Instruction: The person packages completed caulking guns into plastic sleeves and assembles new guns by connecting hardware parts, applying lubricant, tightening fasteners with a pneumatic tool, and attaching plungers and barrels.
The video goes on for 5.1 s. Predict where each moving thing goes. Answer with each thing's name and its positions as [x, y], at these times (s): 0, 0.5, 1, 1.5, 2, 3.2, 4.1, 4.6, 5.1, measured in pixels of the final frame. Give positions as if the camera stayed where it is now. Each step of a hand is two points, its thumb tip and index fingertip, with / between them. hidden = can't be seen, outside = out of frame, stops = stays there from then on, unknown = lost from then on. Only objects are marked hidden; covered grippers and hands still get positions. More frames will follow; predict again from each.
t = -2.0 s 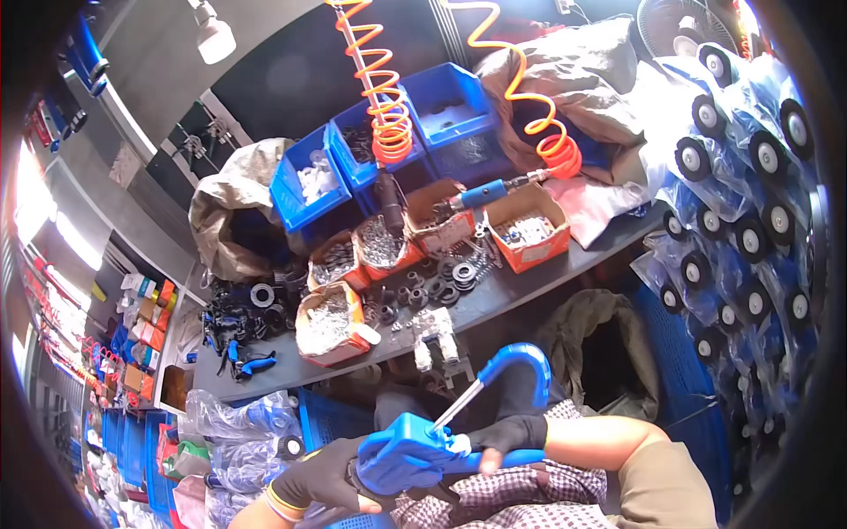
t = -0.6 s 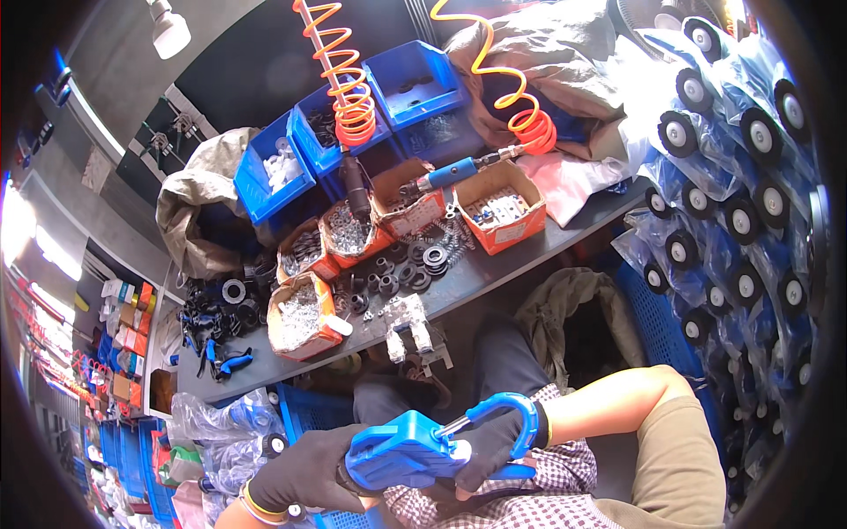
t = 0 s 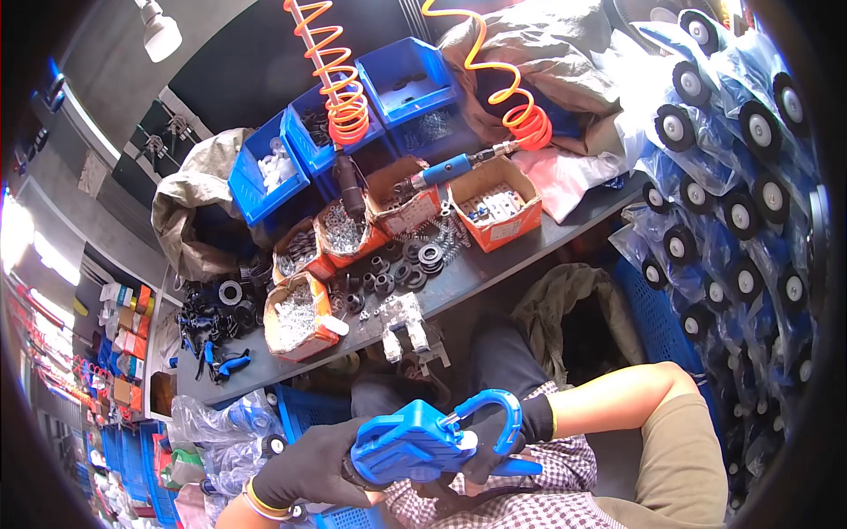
blue caulking gun: [408, 443] [398, 424] [469, 391] [628, 110] [596, 236] [682, 258] [622, 367] [582, 520] [543, 256]
clear plastic sleeve: hidden hidden hidden hidden [572, 178] [632, 140] [513, 131] [586, 154] [456, 180]
left hand: [386, 495]/[395, 429] [383, 475]/[365, 418] [403, 475]/[395, 411] [449, 342]/[418, 276] [579, 213]/[573, 205] [593, 148]/[591, 133] [348, 33]/[359, 50] [401, 93]/[380, 106] [489, 447]/[483, 409]
right hand: [456, 492]/[436, 487] [503, 414]/[442, 400] [449, 377]/[460, 379] [506, 355]/[526, 331] [591, 360]/[599, 314] [591, 399]/[599, 333] [583, 459]/[567, 379] [562, 504]/[538, 403] [478, 425]/[481, 351]

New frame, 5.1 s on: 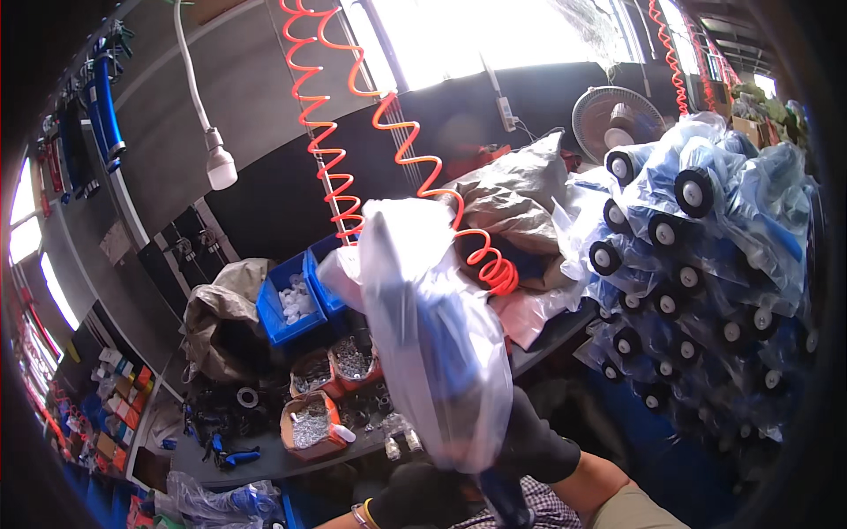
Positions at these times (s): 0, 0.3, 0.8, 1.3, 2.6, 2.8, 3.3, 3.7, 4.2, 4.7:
blue caulking gun: [453, 357] [361, 355] [247, 463] outside hidden hidden outside outside hidden hidden
clear plastic sleeve: [430, 331] [367, 326] [251, 433] [227, 517] hidden hidden outside outside hidden hidden
black and blue gun handle: [228, 454] [228, 454] [228, 454] [228, 454] [228, 454] [228, 454] [228, 454] [227, 457] [273, 456] [299, 430]
left hand: [468, 500]/[462, 475] [414, 469]/[366, 418] [332, 525]/[325, 505] outside unknown
right hand: [447, 456]/[447, 414] [423, 343]/[438, 308] [388, 522]/[362, 506] outside [270, 528]/[248, 512] outside/[271, 521] [362, 521]/[350, 506] [375, 507]/[367, 484] [311, 494]/[311, 480] [395, 406]/[400, 399]

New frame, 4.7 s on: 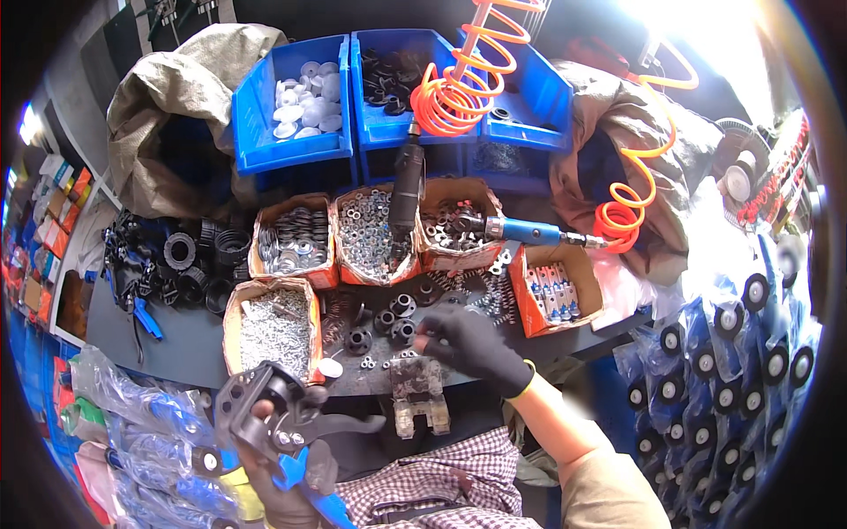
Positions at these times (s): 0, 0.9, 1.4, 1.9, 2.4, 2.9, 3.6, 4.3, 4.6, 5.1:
black and blue gun handle: [281, 430] [372, 439] [370, 428] [370, 410] [376, 410] [389, 399] [491, 392] [545, 380] [554, 377] [536, 437]
metal release plate with blue tab: hidden hidden hidden hidden hidden hidden hidden [546, 364] [540, 370] [507, 430]
left hand: [237, 445]/[260, 398] [374, 436]/[374, 421] [368, 414]/[374, 405] [363, 395]/[385, 381] [374, 394]/[383, 387] [389, 400]/[390, 375] [476, 444]/[443, 396] [523, 364]/[517, 351] [523, 383]/[515, 357] [509, 441]/[510, 406]
right hand: [419, 345]/[426, 332] [368, 323]/[361, 312] [357, 306]/[355, 285] [382, 399]/[388, 383] [368, 320]/[368, 306] [390, 390]/[406, 382] [560, 315]/[546, 297] [564, 391]/[568, 380] [570, 413]/[575, 389] [626, 315]/[636, 304]

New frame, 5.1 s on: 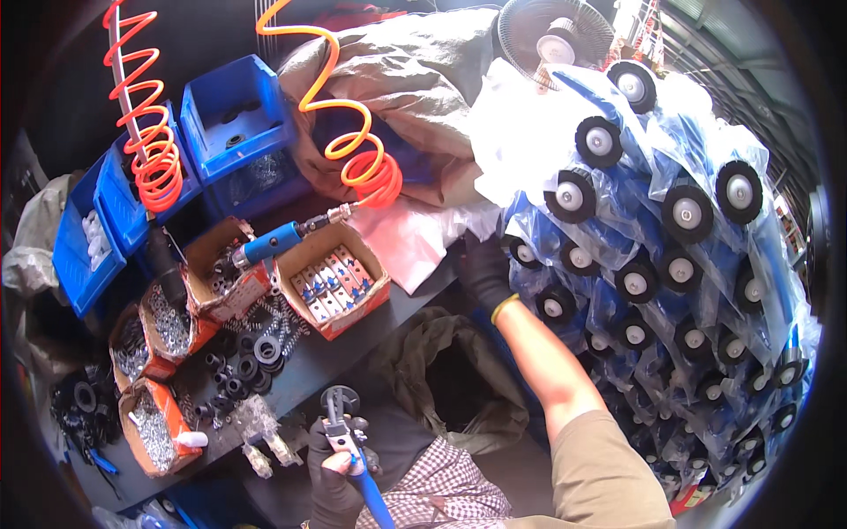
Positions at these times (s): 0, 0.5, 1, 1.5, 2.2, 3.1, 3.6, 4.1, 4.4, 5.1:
black and blue gun handle: [348, 447] [385, 506] [400, 485] [118, 443] [35, 349] hidden hidden outside [271, 501] [218, 486]
metal release plate with blue tab: [343, 442] [359, 480] [378, 430] [173, 411] hidden hidden hidden hidden hidden hidden
long steel plunger rod: hidden [485, 305] [481, 366] [279, 450] [162, 442] [164, 510] outside hidden hidden hidden
left hand: [345, 453]/[338, 416] [362, 495]/[354, 459] [379, 447]/[368, 416] [182, 431]/[145, 409] [102, 388]/[76, 351] [127, 449]/[64, 394] [192, 491]/[132, 459] outside/[232, 514] [337, 508]/[332, 493] [234, 498]/[235, 487]
right hand: [462, 252]/[469, 234] [491, 373]/[494, 370] [480, 353]/[466, 329] [384, 491]/[345, 467] [233, 269]/[234, 253] [101, 396]/[84, 369] [155, 501]/[139, 476] [306, 492]/[310, 482] [337, 469]/[341, 466] [251, 314]/[262, 306]

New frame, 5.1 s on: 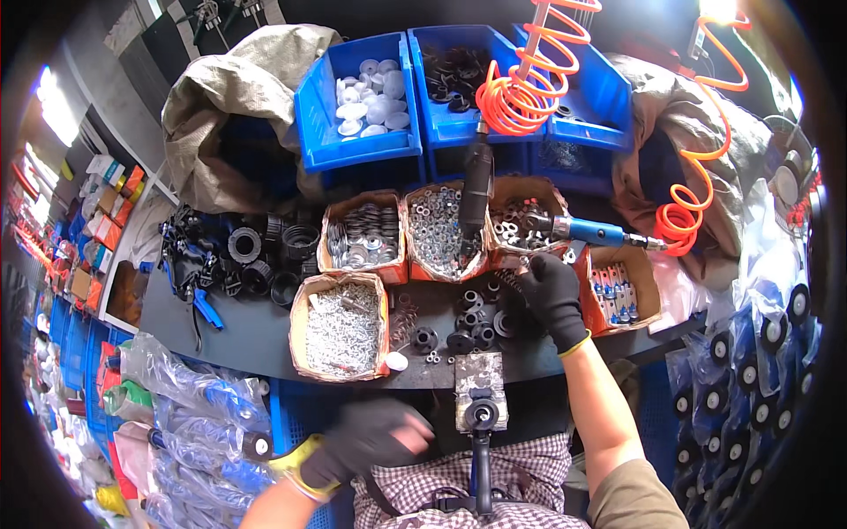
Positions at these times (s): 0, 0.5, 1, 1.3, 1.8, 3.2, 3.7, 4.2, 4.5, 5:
steel coil spring: [510, 279] [480, 422] [479, 416] hidden hidden hidden hidden hidden hidden hidden
black ribbed ring cap: [257, 280] [270, 292] [262, 360] [415, 431] [479, 416] stops
black threaded flange fitting: [459, 343] [459, 343] [459, 343] [459, 343] [459, 343] [445, 390] [454, 389] stops
small white squeeze bottle: [396, 361] [396, 361] [396, 361] [396, 361] [396, 361] [505, 389] [513, 397] [515, 394] [510, 391] [518, 393]
left hand: [404, 440]/[410, 428] [270, 306]/[268, 303] [257, 365]/[247, 352] [445, 462]/[395, 419] [498, 440]/[473, 393] [461, 413]/[420, 389] [472, 411]/[430, 389] [456, 402]/[440, 378] [420, 390]/[473, 389] [423, 389]/[482, 390]
right hand: [522, 275]/[533, 274] [480, 434]/[479, 415] [505, 343]/[508, 325] [492, 411]/[492, 404] [474, 352]/[482, 335] [504, 403]/[508, 376] [503, 411]/[519, 384] stops

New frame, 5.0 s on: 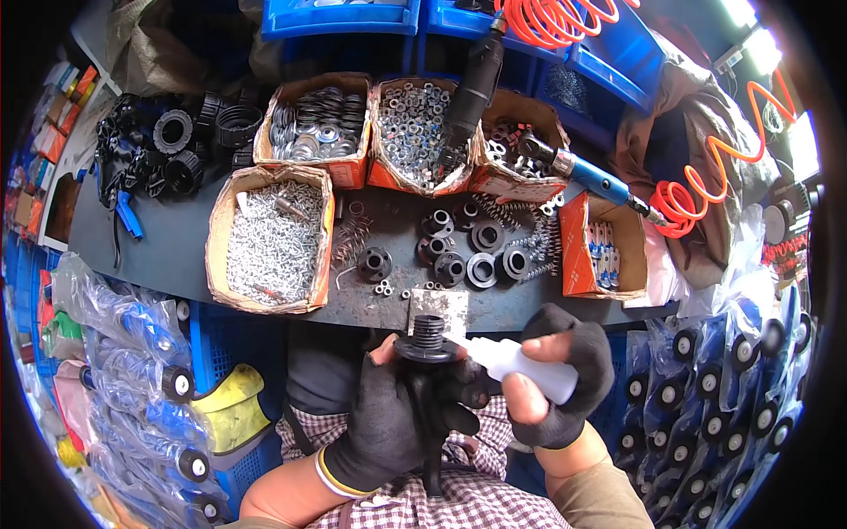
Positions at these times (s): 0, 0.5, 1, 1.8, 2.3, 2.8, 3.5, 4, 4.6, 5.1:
black threaded flange fitting: [426, 339] [432, 340] [438, 347] [421, 338] [376, 373] [405, 377] [443, 382] [443, 382] [447, 376] [450, 376]
small white squeeze bottle: [527, 368] [539, 375] [534, 385] [514, 364] [349, 280] [336, 275] stops
blue pneumatic ratchet: [600, 183] [600, 183] [600, 183] [600, 183] [600, 183] [600, 183] [575, 389] [538, 428] [541, 395] [540, 400]
left hand: [378, 333]/[457, 346] [454, 369]/[405, 333] [459, 374]/[437, 360] [416, 359]/[404, 333] [377, 393]/[365, 363] [444, 409]/[454, 378] [452, 392]/[448, 365] [448, 404]/[445, 357] [463, 406]/[431, 343] [469, 406]/[427, 339]
right hand: [496, 377]/[526, 345] [516, 382]/[545, 349] [503, 393]/[535, 364] [495, 377]/[527, 347] [353, 304]/[338, 263] [449, 240]/[431, 196] [551, 424]/[552, 362] [504, 452]/[522, 409] [523, 413]/[516, 377] [519, 419]/[515, 379]

